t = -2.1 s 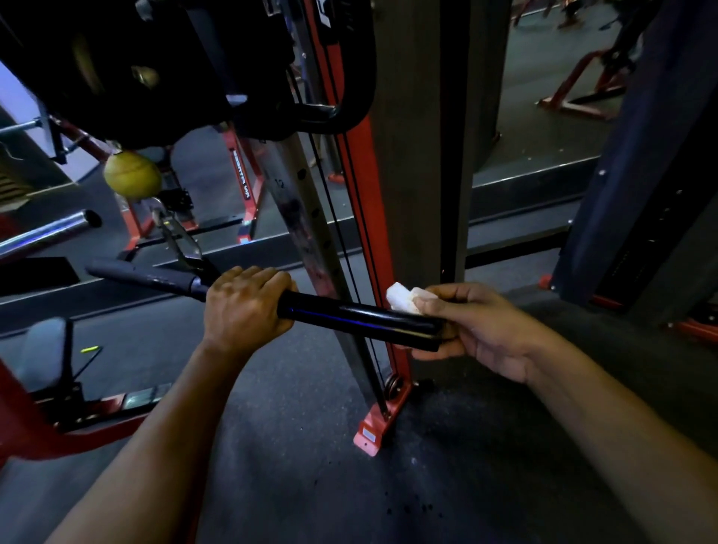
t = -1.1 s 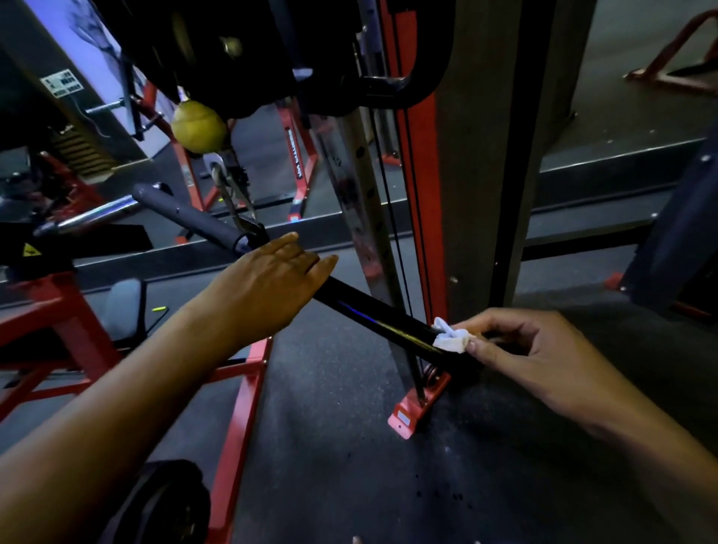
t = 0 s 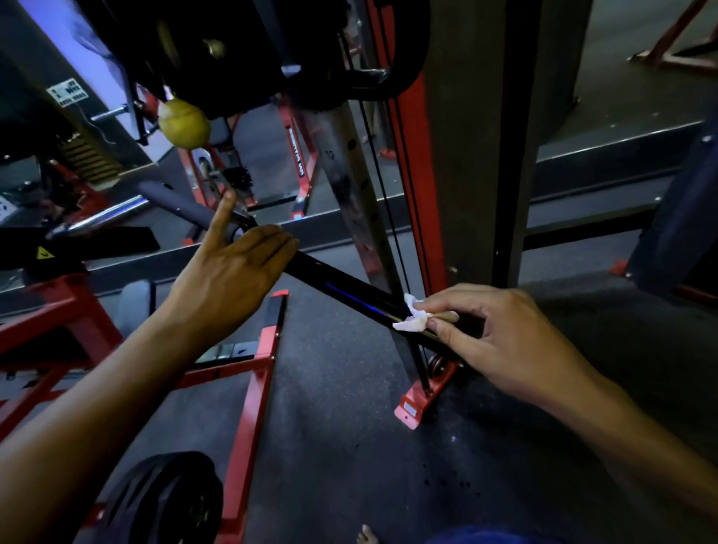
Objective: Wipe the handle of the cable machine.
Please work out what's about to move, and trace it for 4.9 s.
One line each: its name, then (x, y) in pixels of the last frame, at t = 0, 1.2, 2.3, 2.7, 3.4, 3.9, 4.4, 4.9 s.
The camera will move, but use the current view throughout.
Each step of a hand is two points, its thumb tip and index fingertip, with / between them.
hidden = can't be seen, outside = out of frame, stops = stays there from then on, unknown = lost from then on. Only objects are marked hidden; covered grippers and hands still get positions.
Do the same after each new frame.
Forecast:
black straight bar cable handle: (256, 242) (255, 247) (262, 253) (252, 252) (257, 256) (266, 253) (266, 250) (274, 252)
crumpled white wipe: (416, 316) (334, 311) (404, 334) (299, 292) (323, 314) (407, 351) (409, 338) (315, 295)
left hand: (256, 262)/(285, 231) (221, 213)/(220, 223) (211, 225)/(202, 235) (220, 221)/(215, 225) (234, 226)/(224, 234) (241, 227)/(233, 231) (222, 222)/(224, 235) (227, 230)/(234, 238)
right hand: (426, 326)/(410, 307) (333, 312)/(330, 306) (413, 334)/(400, 327) (302, 292)/(294, 288) (332, 324)/(325, 318) (418, 369)/(406, 359) (418, 363)/(400, 335) (327, 313)/(311, 299)

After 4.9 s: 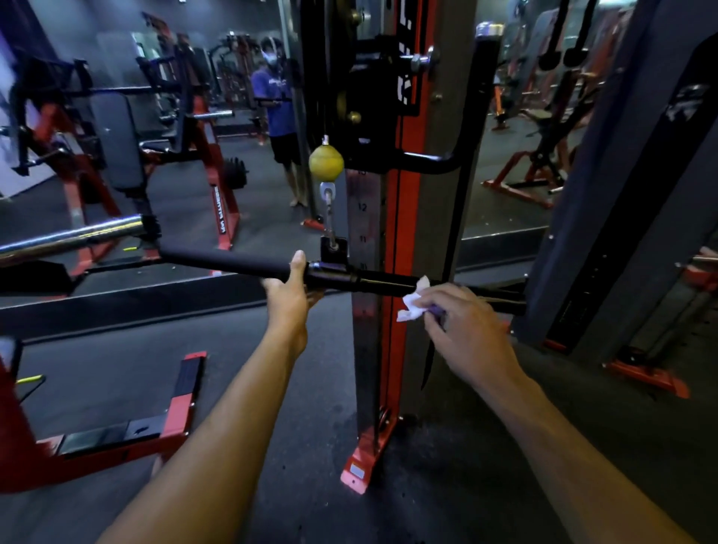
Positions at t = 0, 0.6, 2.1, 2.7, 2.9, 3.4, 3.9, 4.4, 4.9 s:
black straight bar cable handle: (332, 277) (342, 279) (388, 272) (346, 270) (325, 266) (329, 262) (312, 263) (295, 260) (296, 266)
crumpled white wipe: (415, 302) (367, 269) (335, 282) (301, 274) (297, 273) (291, 276) (265, 317) (276, 300) (269, 289)
left hand: (301, 253)/(283, 264) (219, 313)/(211, 272) (284, 345)/(283, 338) (250, 337)/(252, 329) (233, 345)/(230, 326) (236, 359)/(235, 344) (232, 335)/(235, 319) (218, 337)/(220, 320) (206, 333)/(212, 320)
right hand: (425, 316)/(413, 304) (369, 277)/(365, 259) (334, 287)/(334, 275) (297, 291)/(299, 270) (296, 296)/(290, 271) (286, 282)/(294, 269) (270, 316)/(275, 305) (277, 304)/(280, 295) (266, 294)/(268, 276)

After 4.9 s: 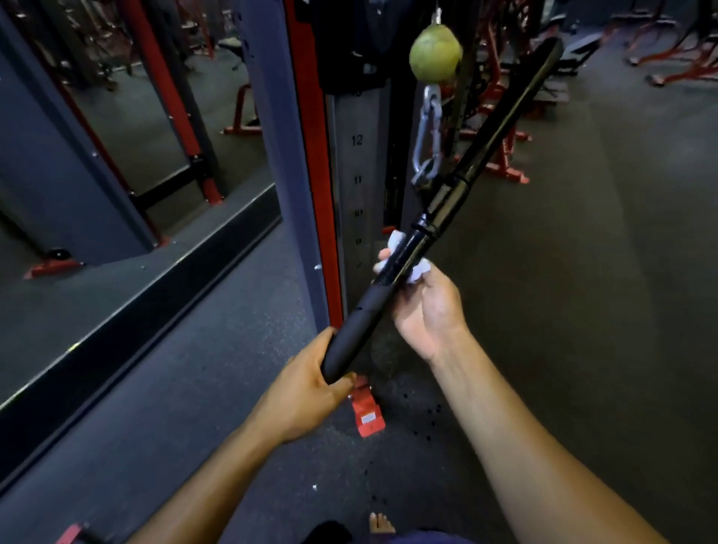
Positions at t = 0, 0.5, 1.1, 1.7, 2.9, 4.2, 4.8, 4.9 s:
black straight bar cable handle: (443, 204) (428, 198) (431, 195) (432, 194) (435, 197) (438, 190) (483, 180) (488, 169)
crumpled white wipe: (404, 258) (423, 248) (429, 242) (400, 243) (377, 316) (427, 260) (481, 234) (496, 232)
left hand: (349, 374)/(343, 355) (332, 372)/(338, 327) (352, 376)/(340, 327) (358, 384)/(349, 357) (345, 380)/(348, 363) (374, 352)/(390, 331) (478, 206)/(497, 187) (494, 198)/(506, 188)
right hand: (400, 268)/(384, 249) (416, 259)/(407, 232) (421, 249)/(412, 233) (421, 249)/(402, 232) (386, 322)/(366, 305) (430, 280)/(427, 260) (493, 249)/(485, 228) (507, 248)/(498, 232)

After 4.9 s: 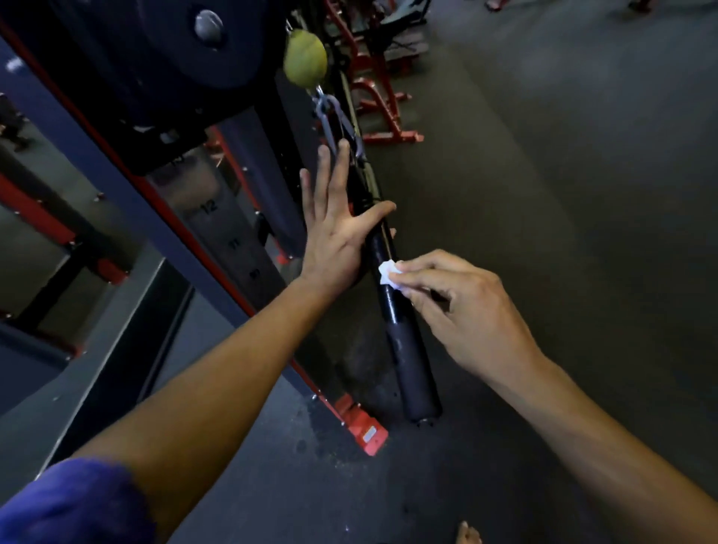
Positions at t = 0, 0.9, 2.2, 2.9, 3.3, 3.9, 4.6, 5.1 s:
black straight bar cable handle: (361, 191) (339, 197) (359, 222) (361, 225) (356, 218) (354, 216) (349, 218) (339, 229)
crumpled white wipe: (392, 274) (354, 257) (363, 320) (490, 374) (433, 392) (476, 374) (376, 277) (348, 241)
left hand: (380, 218)/(388, 204) (362, 190)/(335, 133) (375, 241)/(366, 215) (367, 240)/(369, 213) (371, 237)/(367, 214) (374, 229)/(366, 213) (345, 228)/(359, 201) (335, 247)/(348, 211)
right hand: (410, 287)/(394, 273) (358, 266)/(353, 259) (371, 323)/(365, 333) (508, 375)/(487, 366) (456, 417)/(436, 394) (510, 372)/(495, 342) (390, 287)/(377, 277) (356, 248)/(343, 239)

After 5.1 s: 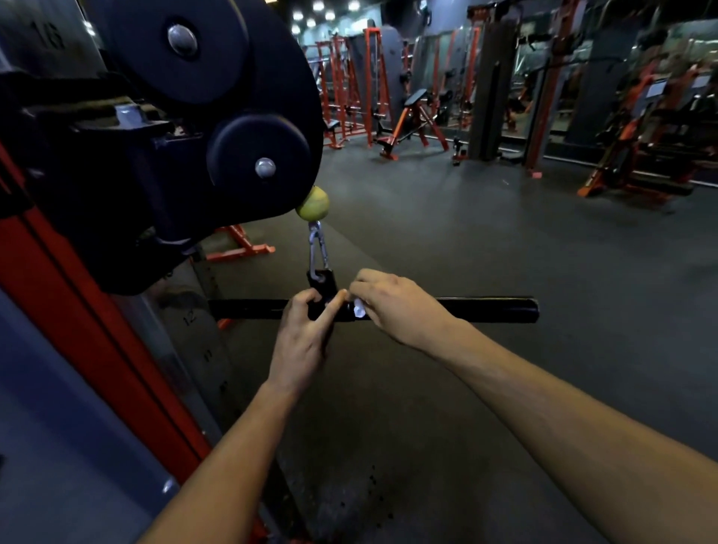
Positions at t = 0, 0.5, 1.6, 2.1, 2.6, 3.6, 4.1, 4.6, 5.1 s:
black straight bar cable handle: (325, 308) (336, 311) (333, 306) (337, 313) (343, 327) (339, 328) (330, 315) (330, 305) (329, 306)
crumpled white wipe: (359, 307) (373, 302) (526, 304) (459, 320) (402, 323) (377, 317) (443, 346) (533, 401) (531, 375)
left hand: (321, 326)/(335, 291) (335, 332)/(346, 283) (330, 325)/(342, 289) (325, 337)/(350, 292) (340, 344)/(351, 307) (334, 332)/(345, 306) (317, 330)/(339, 297) (319, 327)/(343, 291) (347, 319)/(333, 291)
right hand: (368, 310)/(354, 307) (388, 293)/(370, 294) (537, 310)/(523, 307) (457, 329)/(454, 318) (389, 329)/(388, 324) (381, 316)/(368, 320) (440, 349)/(441, 359) (526, 386)/(519, 402) (534, 368)/(521, 371)

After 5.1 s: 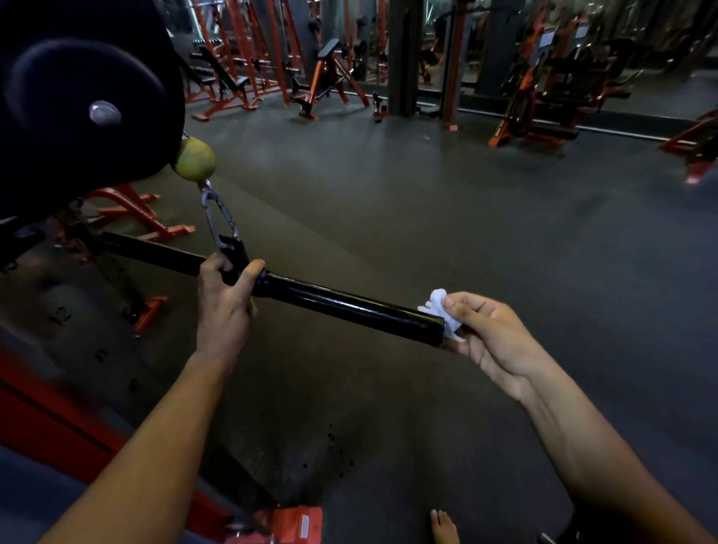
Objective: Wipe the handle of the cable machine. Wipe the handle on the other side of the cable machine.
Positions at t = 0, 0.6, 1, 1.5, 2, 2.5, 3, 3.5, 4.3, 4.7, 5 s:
black straight bar cable handle: (240, 277) (233, 273) (247, 254) (244, 262) (244, 262) (244, 262) (244, 262) hidden hidden hidden hidden
crumpled white wipe: (441, 311) (461, 288) (471, 258) (479, 235) (403, 213) (370, 188) (297, 139) (245, 102) (131, 76) (67, 42) (32, 18)
left hand: (265, 288)/(245, 260) (250, 298)/(251, 256) (285, 299)/(233, 268) (394, 268)/(369, 237) (356, 253)/(336, 223) (350, 224)/(330, 200) (273, 195)/(253, 181) (197, 131)/(185, 114) (91, 106)/(84, 97) (19, 71)/(13, 64) outside
right hand: (442, 303)/(433, 308) (452, 293)/(457, 286) (462, 263)/(467, 257) (471, 237)/(477, 235) (403, 211)/(406, 207) (368, 190)/(370, 184) (291, 139)/(296, 140) (242, 99)/(239, 96) (123, 69)/(132, 68) (60, 33)/(59, 36) (27, 11)/(24, 11)

